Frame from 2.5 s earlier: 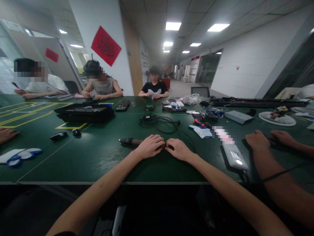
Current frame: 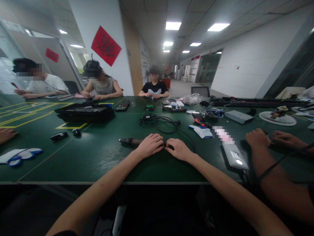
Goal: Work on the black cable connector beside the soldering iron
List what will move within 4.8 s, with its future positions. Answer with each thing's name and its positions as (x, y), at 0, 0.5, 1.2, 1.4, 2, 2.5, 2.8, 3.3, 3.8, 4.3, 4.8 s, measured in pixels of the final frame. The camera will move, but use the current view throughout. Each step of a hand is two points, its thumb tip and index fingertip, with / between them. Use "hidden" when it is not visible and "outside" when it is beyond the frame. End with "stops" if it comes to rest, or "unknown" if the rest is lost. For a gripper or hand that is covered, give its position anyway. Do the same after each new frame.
left hand: (163, 148)/(163, 145) (163, 147)/(164, 145) (163, 147)/(168, 142) stops

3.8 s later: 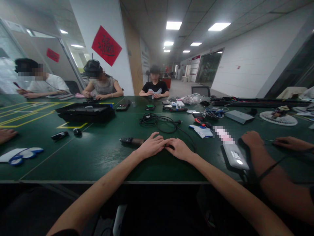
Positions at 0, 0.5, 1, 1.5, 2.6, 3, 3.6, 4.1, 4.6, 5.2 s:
left hand: (162, 147)/(170, 140) (162, 147)/(170, 140) (163, 147)/(170, 140) (162, 148)/(170, 140) (166, 150)/(170, 138) (164, 146)/(168, 139) (160, 148)/(163, 143) stops

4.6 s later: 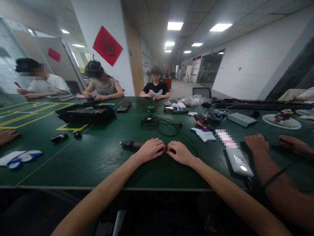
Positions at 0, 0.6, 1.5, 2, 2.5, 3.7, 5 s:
left hand: (164, 152)/(165, 149) (164, 151)/(165, 149) (164, 151)/(165, 149) (165, 152)/(165, 149) (164, 151)/(164, 149) (165, 152)/(171, 145) (164, 152)/(172, 144)

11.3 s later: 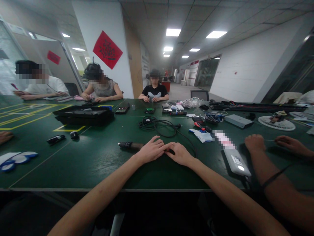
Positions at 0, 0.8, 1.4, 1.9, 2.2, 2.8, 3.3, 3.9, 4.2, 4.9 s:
dark cylindrical soldering iron: (139, 146) (139, 146) (139, 146) (138, 146) (139, 146) (138, 146) (138, 146) (61, 157) (49, 163) hidden
black cable connector: (171, 151) (171, 152) (171, 152) (171, 152) (171, 152) (171, 151) (170, 150) (176, 146) stops
left hand: (163, 152)/(172, 144) (163, 153)/(172, 144) (163, 153)/(172, 144) (163, 153)/(171, 144) (164, 152)/(170, 144) (163, 151)/(163, 149) (164, 151)/(164, 150) (103, 136)/(100, 136) (91, 136)/(86, 136) unknown
right hand: (167, 152)/(167, 152) (167, 152)/(167, 152) (167, 152)/(167, 152) (167, 153)/(167, 152) (166, 153)/(167, 152) (166, 152)/(167, 153) (165, 152)/(166, 152) (172, 145)/(170, 145) stops

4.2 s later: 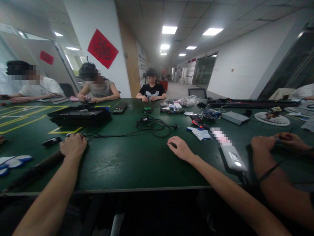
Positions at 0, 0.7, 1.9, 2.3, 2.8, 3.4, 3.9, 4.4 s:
dark cylindrical soldering iron: (45, 166) hidden (138, 142) (137, 143) (138, 142) (138, 142) (137, 145) (137, 146)
black cable connector: (173, 145) (173, 146) (172, 148) (168, 149) (169, 150) (166, 148) (170, 150) (169, 150)
right hand: (170, 144)/(168, 145) (169, 145)/(167, 145) (168, 151)/(170, 148) (166, 151)/(166, 151) (166, 151)/(170, 154) stops

